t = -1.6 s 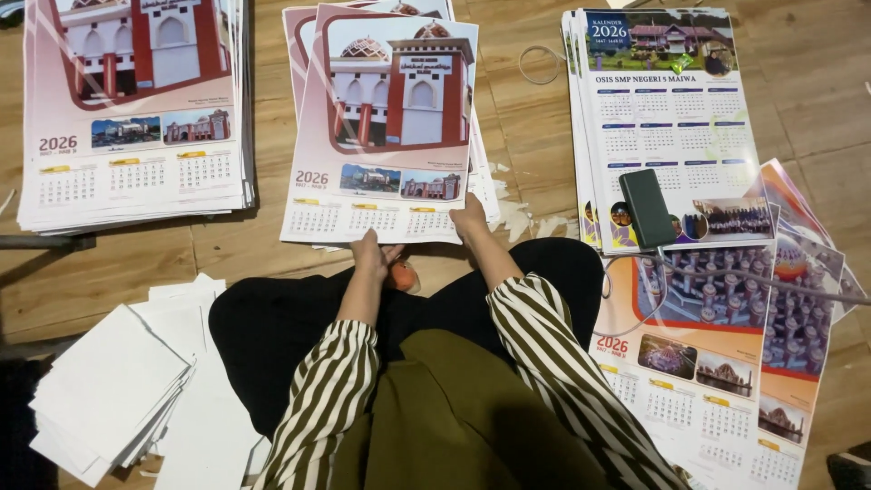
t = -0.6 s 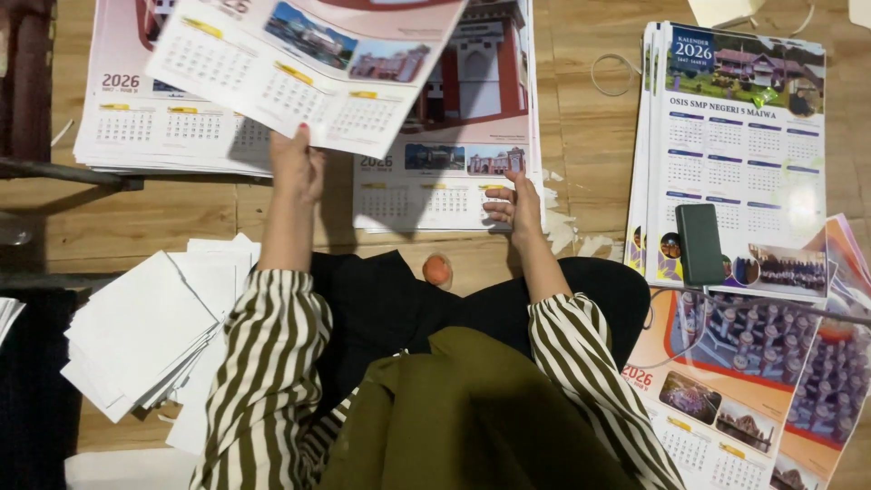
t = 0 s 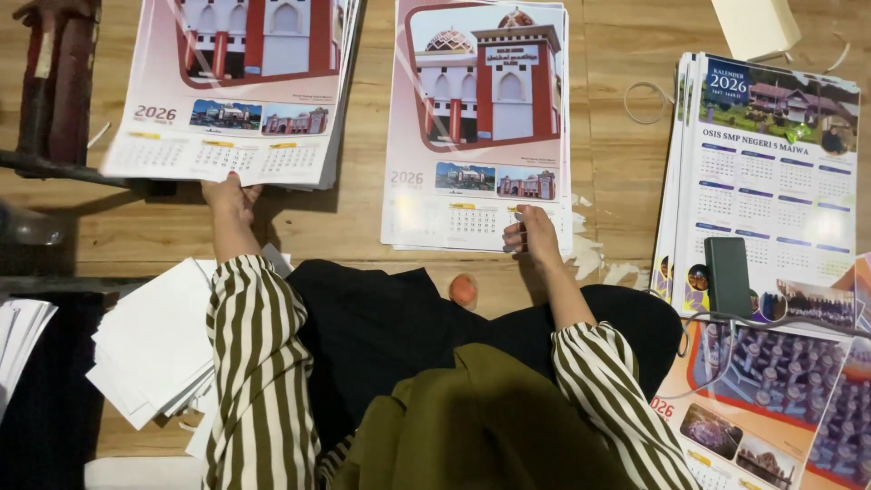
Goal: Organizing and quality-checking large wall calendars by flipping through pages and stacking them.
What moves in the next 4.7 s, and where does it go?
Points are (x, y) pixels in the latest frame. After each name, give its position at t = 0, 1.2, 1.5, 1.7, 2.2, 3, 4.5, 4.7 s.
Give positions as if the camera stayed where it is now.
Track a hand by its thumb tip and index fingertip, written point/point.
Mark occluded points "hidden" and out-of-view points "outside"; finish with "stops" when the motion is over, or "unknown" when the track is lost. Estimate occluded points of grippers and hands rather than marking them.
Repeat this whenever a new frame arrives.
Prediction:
2026 wall calendar with red mosque picture: (238, 75) (272, 138) stops
2026 wall calendar with red mosque picture: (479, 125) (468, 124) (459, 121) (461, 125) (463, 131) (460, 136) (476, 141) (474, 143)
left hand: (226, 172)/(203, 169) (395, 235)/(363, 210) (391, 237)/(363, 219) (376, 228)/(342, 206) (388, 232)/(358, 211) (446, 298)/(438, 282) (430, 263)/(431, 237) (425, 251)/(428, 247)
right hand: (529, 206)/(519, 208) (540, 232)/(563, 226) (535, 247)/(548, 237) (529, 243)/(551, 236) (518, 248)/(538, 235) (453, 310)/(461, 291) (473, 278)/(475, 249) (472, 274)/(477, 251)

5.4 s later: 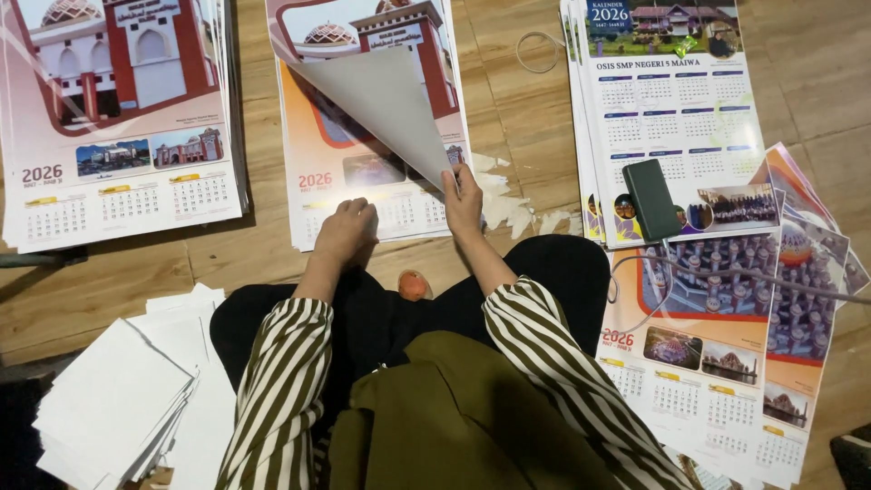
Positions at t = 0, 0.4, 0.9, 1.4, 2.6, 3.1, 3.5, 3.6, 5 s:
2026 wall calendar with red mosque picture: (370, 109) (382, 122) (382, 129) (378, 131) (374, 136) (380, 136) (376, 134) (377, 135) (384, 133)
left hand: (373, 240)/(373, 210) (367, 235)/(371, 208) (362, 222)/(361, 223) (367, 223)/(361, 219) (384, 238)/(386, 236) (365, 224)/(368, 220) (379, 169)/(376, 168) (386, 180)/(397, 168) (364, 222)/(359, 215)
right hand: (446, 173)/(443, 174) (464, 162)/(460, 160) (482, 149)/(477, 142) (440, 171)/(435, 171) (424, 192)/(420, 186) (461, 166)/(456, 160) (429, 196)/(415, 180) (443, 182)/(435, 167) (453, 172)/(450, 163)

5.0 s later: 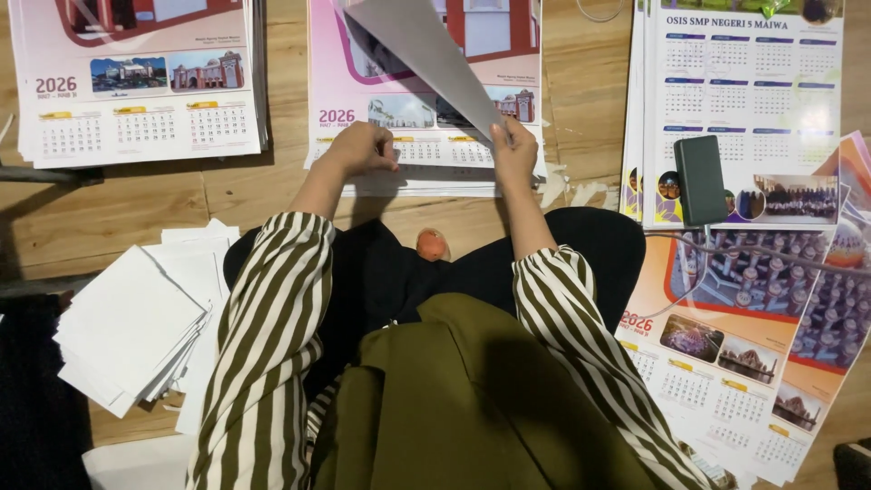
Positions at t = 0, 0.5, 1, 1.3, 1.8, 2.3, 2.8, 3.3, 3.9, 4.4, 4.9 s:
2026 wall calendar with red mosque picture: (425, 75) (422, 67) (426, 59) (409, 106) (397, 100) (387, 130) (410, 117) (436, 57) (382, 20) outside (402, 49)
left hand: (391, 173)/(386, 165) (436, 106)/(435, 107) (283, 154)/(337, 157) (329, 191)/(313, 190) (318, 208)/(309, 186) (291, 221)/(281, 197) (322, 218)/(314, 163) (278, 151)/(252, 130) (287, 134)/(226, 84) (339, 162)/(320, 145) (316, 178)/(305, 167)
right hand: (495, 128)/(493, 118) (473, 149)/(456, 122) (469, 162)/(452, 146) (423, 252)/(419, 229) (474, 201)/(511, 185) (493, 193)/(505, 176) (519, 202)/(515, 164) (517, 189)/(534, 172) (523, 156)/(534, 144) (496, 136)/(499, 123) (492, 162)/(506, 153)

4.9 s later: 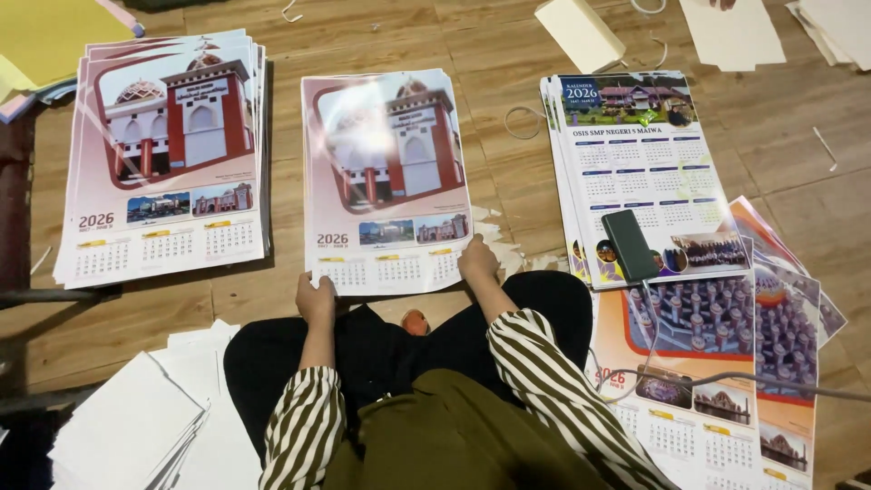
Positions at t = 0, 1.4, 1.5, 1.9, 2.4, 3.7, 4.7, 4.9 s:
2026 wall calendar with red mosque picture: (386, 182) (372, 180) (372, 182) (374, 184) (350, 159) (174, 168) stops
left hand: (325, 278)/(315, 272) (361, 270)/(363, 282) (359, 268)/(362, 281) (354, 266)/(357, 278) (346, 222)/(335, 228) (195, 268)/(142, 289) (358, 288)/(365, 270) (363, 289)/(368, 271)
right hand: (465, 253)/(474, 246) (438, 251)/(451, 238) (438, 255)/(452, 241) (429, 264)/(441, 245) (448, 238)/(453, 245) (421, 291)/(425, 254) (428, 268)/(425, 267) (430, 266)/(427, 266)

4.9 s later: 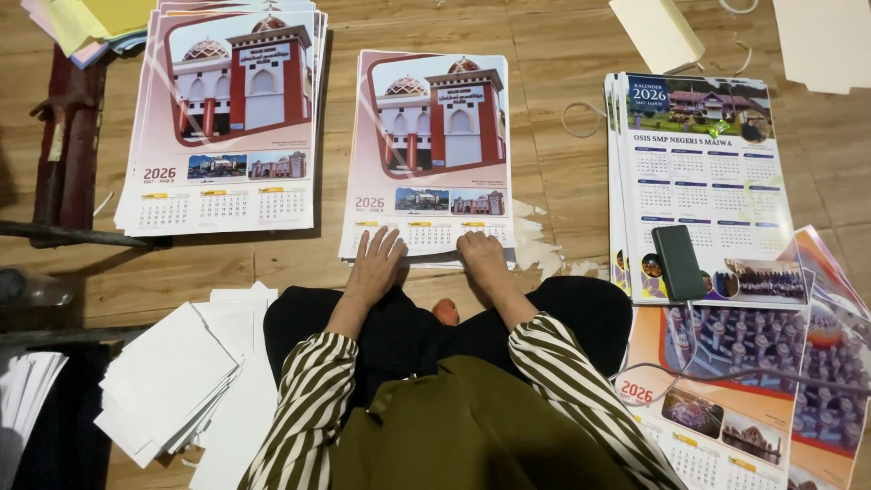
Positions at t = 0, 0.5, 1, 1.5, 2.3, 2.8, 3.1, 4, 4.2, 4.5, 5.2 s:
left hand: (395, 260)/(403, 243) (415, 266)/(422, 244) (400, 242)/(400, 246) (402, 255)/(400, 252) (398, 266)/(401, 256) (439, 268)/(445, 260) (425, 273)/(413, 238) (403, 247)/(415, 238) (405, 244)/(409, 244) (410, 251)/(406, 239) (476, 212)/(442, 141)
right hand: (464, 245)/(462, 245) (465, 255)/(468, 251) (425, 308)/(435, 298) (439, 312)/(439, 294) (437, 304)/(441, 292) (448, 228)/(444, 225) (445, 228)/(446, 224) (443, 224)/(439, 221) (442, 232)/(438, 228) (442, 238)/(436, 233) (485, 202)/(525, 145)

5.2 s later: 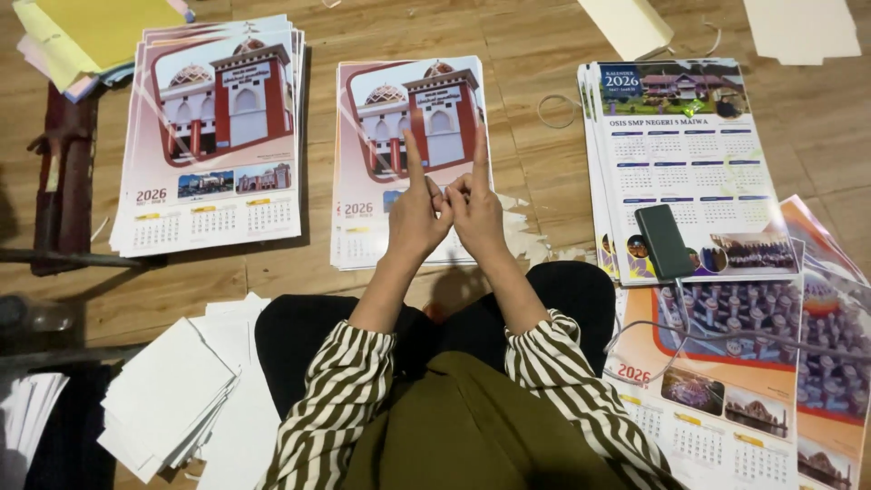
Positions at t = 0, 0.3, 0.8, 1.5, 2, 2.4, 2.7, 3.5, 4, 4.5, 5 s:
left hand: (442, 203)/(399, 134) (458, 221)/(428, 143) (440, 232)/(420, 158) (417, 320)/(411, 313) (426, 329)/(419, 316) (432, 318)/(420, 315) (409, 280)/(404, 285) (408, 231)/(400, 227) (397, 205)/(399, 195) (398, 243)/(408, 236) (407, 244)/(413, 243)
right hand: (451, 192)/(483, 133) (457, 210)/(486, 146) (438, 215)/(454, 157) (424, 317)/(437, 302) (436, 322)/(442, 313) (434, 316)/(442, 310) (446, 262)/(446, 261) (435, 233)/(427, 200) (426, 197)/(427, 195) (446, 209)/(447, 209) (441, 225)/(442, 226)

